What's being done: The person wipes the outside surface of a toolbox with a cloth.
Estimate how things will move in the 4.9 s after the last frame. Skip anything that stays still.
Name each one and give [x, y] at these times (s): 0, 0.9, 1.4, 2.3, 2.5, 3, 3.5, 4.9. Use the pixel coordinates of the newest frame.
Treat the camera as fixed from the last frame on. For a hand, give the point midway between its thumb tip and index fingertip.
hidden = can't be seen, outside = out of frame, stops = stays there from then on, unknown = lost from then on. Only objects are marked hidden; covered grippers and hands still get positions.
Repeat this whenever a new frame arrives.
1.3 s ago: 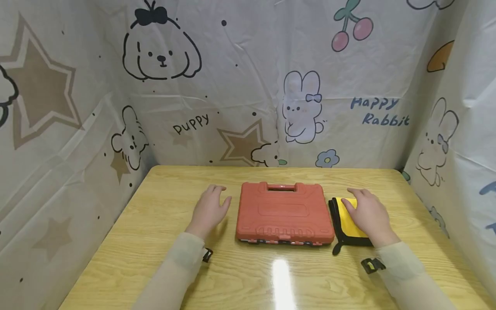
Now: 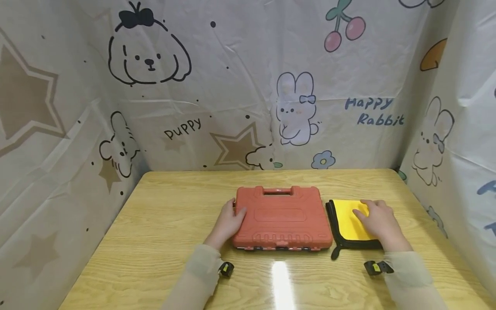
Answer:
right hand: [349, 204] [339, 215] [332, 231] [331, 230] [332, 229] [337, 225] [335, 222] [334, 220]

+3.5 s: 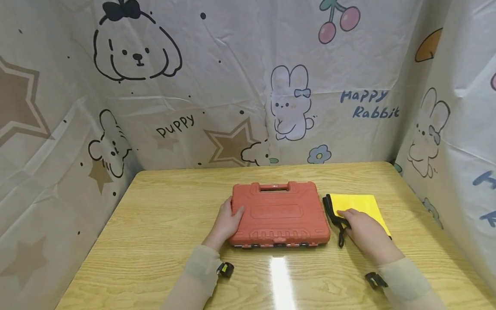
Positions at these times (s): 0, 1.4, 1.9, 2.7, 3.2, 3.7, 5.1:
yellow cloth with black trim: [357, 216] [357, 216] [357, 216] [356, 209] [351, 190] [317, 179] [258, 185]
right hand: [332, 218] [331, 215] [333, 215] [343, 205] [347, 181] [309, 170] [240, 194]

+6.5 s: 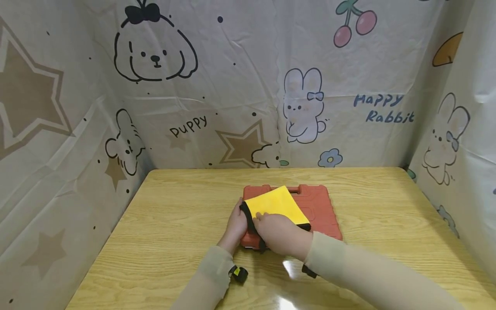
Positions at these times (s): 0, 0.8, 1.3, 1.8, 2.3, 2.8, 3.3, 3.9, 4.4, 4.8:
yellow cloth with black trim: [275, 211] [277, 231] [279, 218] [282, 201] [284, 189] [285, 193] [288, 213] [295, 232] [294, 227] [295, 211]
right hand: [254, 226] [250, 240] [256, 226] [261, 211] [263, 200] [263, 199] [264, 223] [271, 243] [271, 235] [272, 219]

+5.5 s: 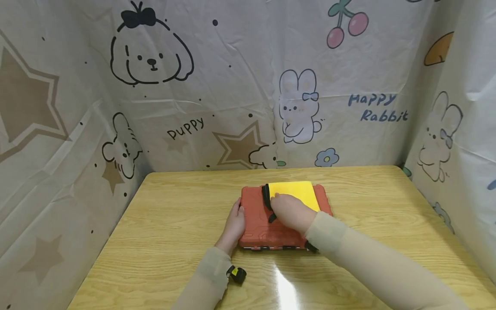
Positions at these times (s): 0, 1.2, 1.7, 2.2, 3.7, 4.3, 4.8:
yellow cloth with black trim: [291, 198] [302, 226] [306, 235] [305, 229] [305, 202] [306, 192] [307, 189]
right hand: [270, 207] [281, 239] [285, 247] [283, 237] [281, 208] [284, 198] [284, 196]

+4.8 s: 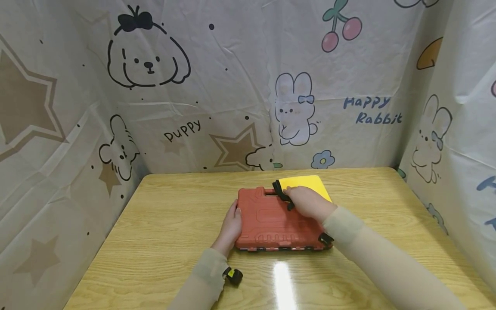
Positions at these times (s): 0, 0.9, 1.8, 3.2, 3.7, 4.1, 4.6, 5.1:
yellow cloth with black trim: [303, 190] [310, 212] [315, 233] [314, 198] [314, 187] [313, 185] [315, 189] [321, 207]
right hand: [280, 197] [288, 224] [298, 245] [292, 205] [294, 192] [295, 188] [295, 194] [300, 211]

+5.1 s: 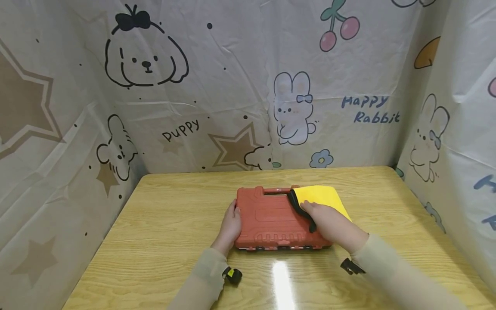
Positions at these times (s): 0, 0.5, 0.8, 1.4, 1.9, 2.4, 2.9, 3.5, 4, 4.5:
yellow cloth with black trim: [319, 206] [323, 225] [325, 231] [326, 236] [323, 227] [338, 215] [327, 178] [286, 170] [260, 175] [248, 183]
right hand: [298, 210] [305, 230] [308, 239] [311, 248] [316, 232] [327, 194] [317, 163] [279, 160] [253, 170] [244, 180]

